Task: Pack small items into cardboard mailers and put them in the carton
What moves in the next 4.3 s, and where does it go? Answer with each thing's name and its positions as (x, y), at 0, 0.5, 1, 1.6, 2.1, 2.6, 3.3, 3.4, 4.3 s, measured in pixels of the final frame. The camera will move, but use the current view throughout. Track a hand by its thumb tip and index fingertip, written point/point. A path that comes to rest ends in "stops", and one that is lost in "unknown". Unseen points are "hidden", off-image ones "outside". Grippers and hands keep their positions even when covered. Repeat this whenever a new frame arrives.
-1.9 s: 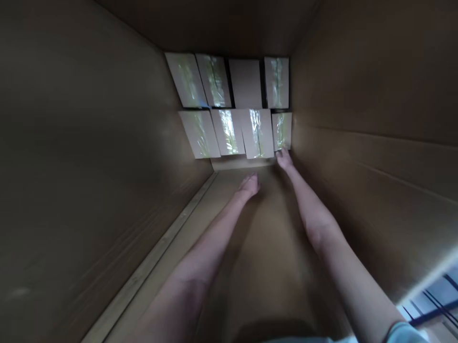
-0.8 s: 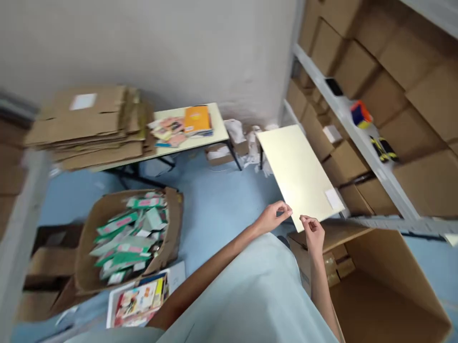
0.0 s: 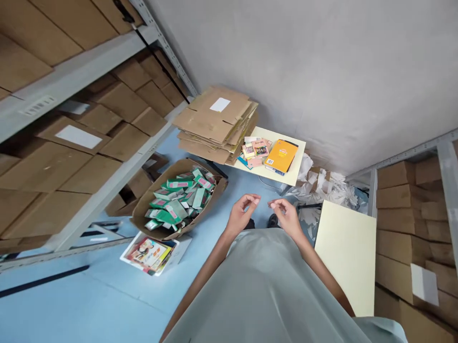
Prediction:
small pink booklet: (261, 147) (261, 147) (260, 149) (262, 150) (289, 186) (334, 239) (364, 246) (366, 246) (377, 256)
left hand: (258, 201)/(255, 206) (219, 146)/(221, 157) (219, 126)/(222, 139) (242, 142)/(241, 149) (283, 174)/(281, 175) (339, 246)/(333, 239) (381, 240)/(369, 235) (385, 239)/(372, 235) (387, 258)/(378, 252)
right hand: (271, 203)/(270, 208) (239, 156)/(239, 160) (250, 152)/(257, 151) (260, 150)/(263, 152) (287, 191)/(288, 192) (336, 242)/(336, 240) (388, 257)/(372, 250) (389, 256)/(374, 250) (393, 258)/(382, 257)

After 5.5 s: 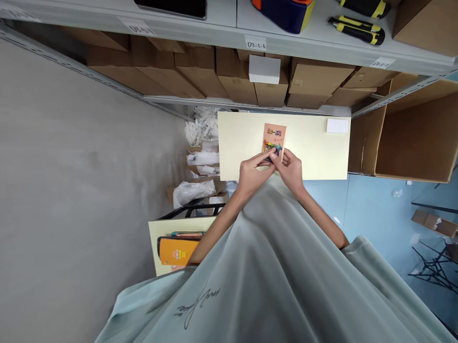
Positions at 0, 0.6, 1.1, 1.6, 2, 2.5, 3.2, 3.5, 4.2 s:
small pink booklet: (273, 141) (271, 151) (264, 160) (262, 158) (260, 159) (251, 156) (231, 139) (231, 126) (229, 123)
left hand: (277, 161)/(274, 150) (261, 157)/(259, 151) (251, 158)/(252, 160) (246, 161)/(248, 155) (244, 159)/(246, 160) (245, 165)/(249, 162) (221, 148)/(223, 142) (223, 137)/(225, 130) (219, 183)/(219, 180)
right hand: (270, 155)/(269, 151) (279, 156)/(278, 151) (277, 158)/(273, 158) (278, 157)/(275, 149) (272, 160)/(270, 163) (259, 161)/(262, 158) (236, 147)/(243, 142) (236, 129)/(241, 127) (216, 172)/(223, 170)

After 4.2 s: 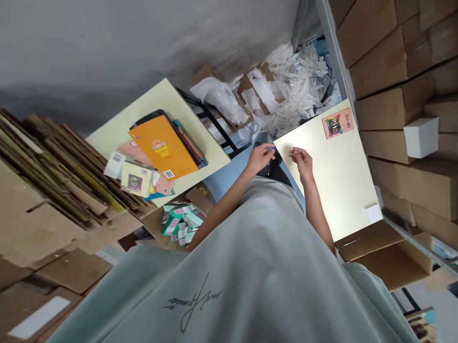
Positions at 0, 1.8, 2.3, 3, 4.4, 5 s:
white foam wrapping sheet: (218, 97) (227, 111) (302, 160) (334, 192) (333, 194) (337, 196)
left hand: (274, 151)/(275, 148) (234, 111)/(242, 120) (296, 137)/(295, 133) (324, 188)/(323, 182) (326, 190)/(330, 173) (329, 192)/(333, 178)
right hand: (293, 149)/(292, 150) (234, 143)/(228, 138) (327, 184)/(328, 189) (354, 208)/(350, 202) (336, 204)/(343, 202) (330, 193)/(335, 187)

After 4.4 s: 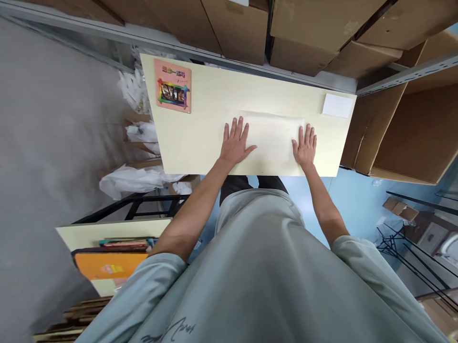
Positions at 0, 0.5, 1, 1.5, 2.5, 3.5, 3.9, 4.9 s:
small pink booklet: (173, 86) (173, 86) (173, 86) (202, 106) (245, 136) (248, 135) (251, 136) (268, 137)
white foam wrapping sheet: (268, 141) (268, 139) (264, 142) (262, 139) (262, 139) (277, 138) (278, 136) (289, 133)
left hand: (258, 145)/(249, 123) (264, 143)/(258, 124) (232, 126)/(224, 113) unknown
right hand: (295, 140)/(302, 127) (272, 140)/(275, 127) (287, 142)/(293, 130) (278, 138)/(284, 126) (256, 142)/(256, 140) (254, 150)/(251, 144) (258, 147)/(255, 142) (272, 146)/(270, 147)

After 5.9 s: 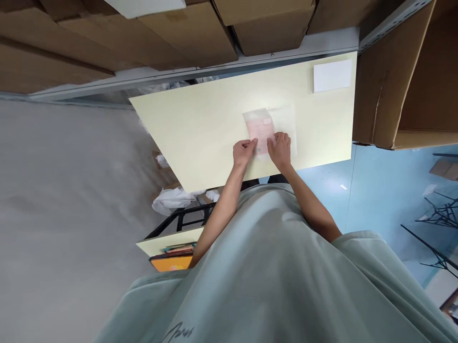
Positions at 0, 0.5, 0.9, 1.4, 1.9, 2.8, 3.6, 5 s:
small pink booklet: (260, 133) (279, 122) (287, 129) (274, 136) (210, 155) (159, 125) (164, 125) (164, 125)
white foam wrapping sheet: (269, 132) (279, 120) (286, 127) (274, 136) (212, 153) (161, 124) stops
left hand: (256, 140)/(252, 144) (286, 140)/(282, 137) (281, 138)/(276, 131) (280, 146)/(273, 142) (198, 179)/(204, 160) (152, 138)/(151, 135) (99, 236)/(99, 229) outside
right hand: (269, 139)/(271, 135) (289, 128)/(288, 131) (298, 133)/(296, 132) (282, 142)/(283, 136) (224, 164)/(218, 149) (153, 130)/(165, 130) (117, 218)/(129, 201) (215, 329)/(218, 323)

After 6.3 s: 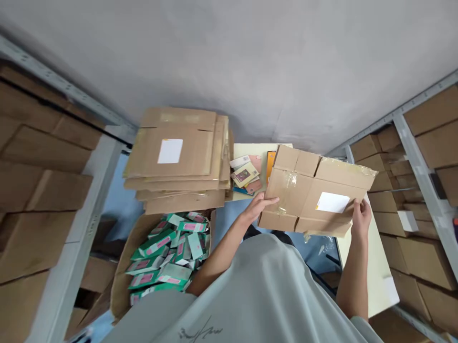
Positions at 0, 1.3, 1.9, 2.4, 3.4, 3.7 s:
brown cardboard mailer box with white label: (316, 193) (361, 249) (364, 248) (355, 241) (350, 244) (355, 246)
left hand: (281, 201)/(280, 196) (388, 229)/(392, 226) (398, 237)/(396, 229) (404, 231)/(401, 227) (385, 237)/(389, 236) (399, 247)/(394, 239)
right hand: (354, 199)/(355, 197) (397, 282)/(392, 277) (433, 290)/(421, 285) (433, 277)/(423, 276) (408, 276)/(402, 274) (402, 273)/(399, 274)

